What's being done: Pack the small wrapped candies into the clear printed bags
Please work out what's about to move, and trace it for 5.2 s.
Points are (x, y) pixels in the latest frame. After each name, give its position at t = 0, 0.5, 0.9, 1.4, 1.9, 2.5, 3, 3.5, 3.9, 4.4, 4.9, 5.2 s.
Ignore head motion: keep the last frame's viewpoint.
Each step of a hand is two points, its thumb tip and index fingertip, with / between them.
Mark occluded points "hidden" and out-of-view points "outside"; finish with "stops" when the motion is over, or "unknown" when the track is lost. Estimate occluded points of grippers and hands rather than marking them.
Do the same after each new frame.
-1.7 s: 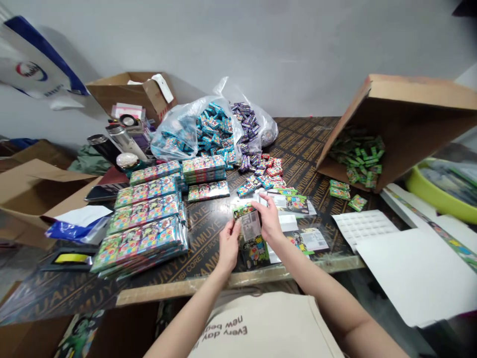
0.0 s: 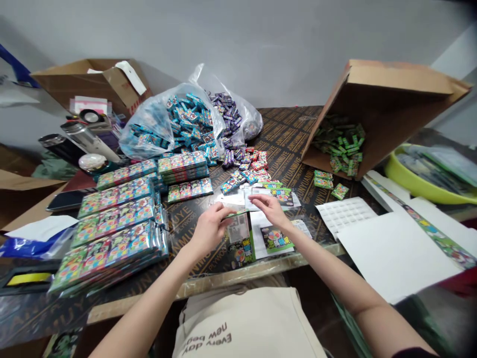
clear printed candy bag: (240, 239) (230, 242) (228, 244) (227, 245) (199, 232) (224, 238) (223, 245) (222, 246) (221, 247) (218, 190) (188, 190) (188, 190)
clear printed candy bag: hidden hidden hidden hidden hidden hidden hidden hidden (263, 200) (263, 196) (263, 189) (237, 199)
left hand: (232, 220)/(238, 217) (224, 219)/(230, 217) (221, 220)/(223, 223) (225, 220)/(222, 223) (207, 252)/(225, 223) (220, 217)/(221, 209) (220, 221)/(221, 215) (216, 224)/(219, 221) (219, 223)/(213, 226) (209, 207)/(212, 194) (215, 198)/(217, 192) (207, 207)/(235, 215)
right hand: (253, 205)/(247, 204) (251, 216)/(250, 217) (244, 201)/(245, 204) (221, 215)/(226, 213) (264, 209)/(266, 208) (263, 214)/(263, 216) (231, 212)/(231, 200) (224, 208)/(228, 209) (214, 218)/(221, 218) (269, 204)/(271, 186) (273, 185)/(272, 187) (244, 187)/(242, 191)

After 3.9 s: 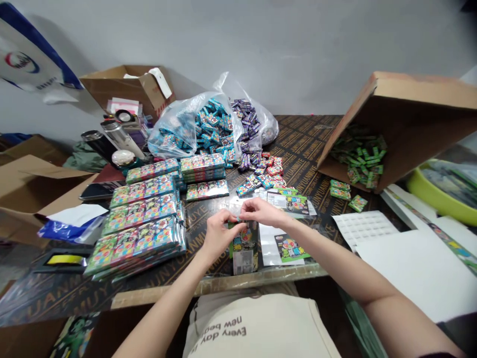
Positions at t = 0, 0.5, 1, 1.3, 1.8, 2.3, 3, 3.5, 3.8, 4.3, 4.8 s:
clear printed candy bag: (244, 247) (239, 193) (208, 189) stops
clear printed candy bag: (287, 205) (280, 201) (285, 194) (261, 202) (233, 249) (238, 252) (241, 237) (242, 226) (244, 237) (249, 242) (252, 243)
left hand: (243, 223)/(237, 225) (232, 207)/(234, 195) (236, 198)/(236, 194) (230, 206)/(255, 217) (229, 225)/(253, 232) (241, 242)/(251, 228) (237, 230)/(239, 242) (239, 235)/(241, 226) (229, 214)/(237, 214) (242, 226)/(244, 222) (244, 224)/(244, 225)
right hand: (238, 218)/(244, 218) (286, 209)/(288, 192) (296, 191)/(294, 193) (266, 191)/(264, 194) (240, 224)/(240, 226) (245, 227)/(252, 218) (246, 217)/(242, 213) (248, 227)/(246, 217) (258, 210)/(247, 211) (260, 217)/(254, 217) (257, 220)/(254, 220)

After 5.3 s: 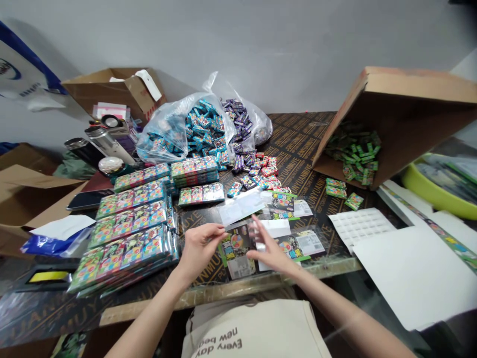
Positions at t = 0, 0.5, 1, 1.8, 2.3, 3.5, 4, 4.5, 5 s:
clear printed candy bag: (238, 252) (219, 244) (216, 231) (219, 232) (220, 230) (214, 237) (222, 232) stops
blue wrapped candy: hidden (249, 180) (260, 194) (249, 220) (242, 223) hidden hidden hidden hidden
purple wrapped candy: hidden hidden hidden hidden hidden (248, 211) (249, 226) hidden hidden
red wrapped candy: hidden hidden hidden hidden hidden (271, 181) (271, 181) (271, 181) (255, 188)
left hand: (226, 234)/(227, 236) (209, 247)/(209, 237) (240, 248)/(236, 215) (244, 245)/(237, 210) (241, 242)/(234, 211) (239, 229)/(237, 217) (232, 246)/(227, 212) (231, 244)/(228, 213) (234, 214)/(237, 213)
right hand: (249, 256)/(249, 223) (265, 187)/(251, 169) (262, 206)/(258, 177) (253, 239)/(246, 205) (248, 245)/(243, 208) (251, 227)/(248, 200) (254, 241)/(246, 212) (269, 183)/(281, 171) (255, 200)/(266, 170)

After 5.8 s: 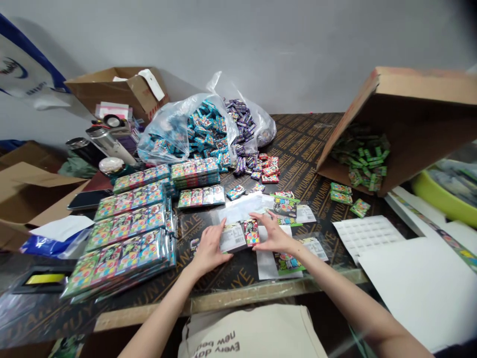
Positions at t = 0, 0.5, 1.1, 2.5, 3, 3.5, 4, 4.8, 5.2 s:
clear printed candy bag: (220, 240) (231, 237) (216, 250) (240, 258) (239, 264) (243, 264) stops
green wrapped candy: (341, 197) (341, 197) (273, 209) hidden hidden hidden hidden hidden hidden
left hand: (232, 255)/(229, 220) (237, 246)/(231, 216) (249, 224)/(254, 227) (229, 228)/(234, 229) (233, 230)/(232, 229) (237, 235)/(236, 237) (238, 235)/(243, 237) stops
right hand: (255, 249)/(251, 216) (291, 209)/(301, 190) (280, 223)/(293, 189) (246, 221)/(256, 207) (248, 226)/(247, 226) (253, 233)/(248, 231) (289, 230)/(287, 227) stops

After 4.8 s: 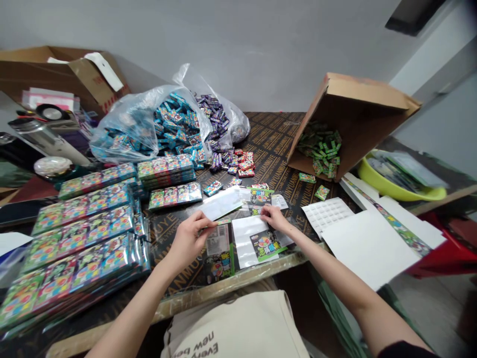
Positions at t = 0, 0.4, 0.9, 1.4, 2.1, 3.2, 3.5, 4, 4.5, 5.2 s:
clear printed candy bag: (219, 252) (219, 252) (219, 252) (218, 252) (215, 256) (181, 251) (213, 238) (219, 252) (218, 254) (204, 207)
left hand: (213, 226)/(218, 228) (213, 227)/(219, 229) (214, 227)/(219, 229) (214, 227)/(219, 228) (207, 231)/(209, 232) (206, 265)/(213, 249) (206, 223)/(208, 215) (212, 229)/(215, 225) (212, 230)/(211, 231) (201, 222)/(203, 209)
right hand: (262, 217)/(262, 217) (262, 217)/(261, 217) (264, 218)/(262, 217) (263, 219)/(263, 223) (205, 224)/(213, 224) (246, 221)/(246, 221) (247, 219)/(246, 222) (227, 221)/(224, 212) (214, 222)/(219, 224) (242, 195)/(245, 187)

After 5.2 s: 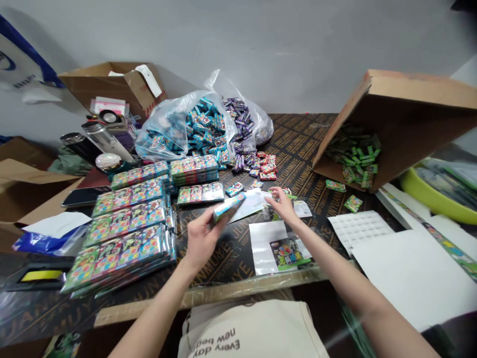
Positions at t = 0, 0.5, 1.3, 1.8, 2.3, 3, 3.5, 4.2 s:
clear printed candy bag: (228, 208) (202, 189) stops
clear printed candy bag: (248, 204) (253, 201) (225, 243) (226, 286) (220, 256) (227, 278) (230, 255) (228, 249)
left hand: (227, 222)/(229, 210) (238, 218)/(237, 207) (218, 225)/(238, 219) (218, 244)/(247, 245) (220, 249)/(227, 230) (231, 245)/(237, 238) (228, 236)/(228, 247) (229, 247)/(241, 231)
right hand: (265, 199)/(268, 191) (265, 210)/(259, 198) (243, 236)/(247, 235) (252, 222)/(260, 220) (238, 247)/(248, 241) (242, 239)/(245, 207) (236, 230)/(237, 225) (240, 217)/(240, 210)

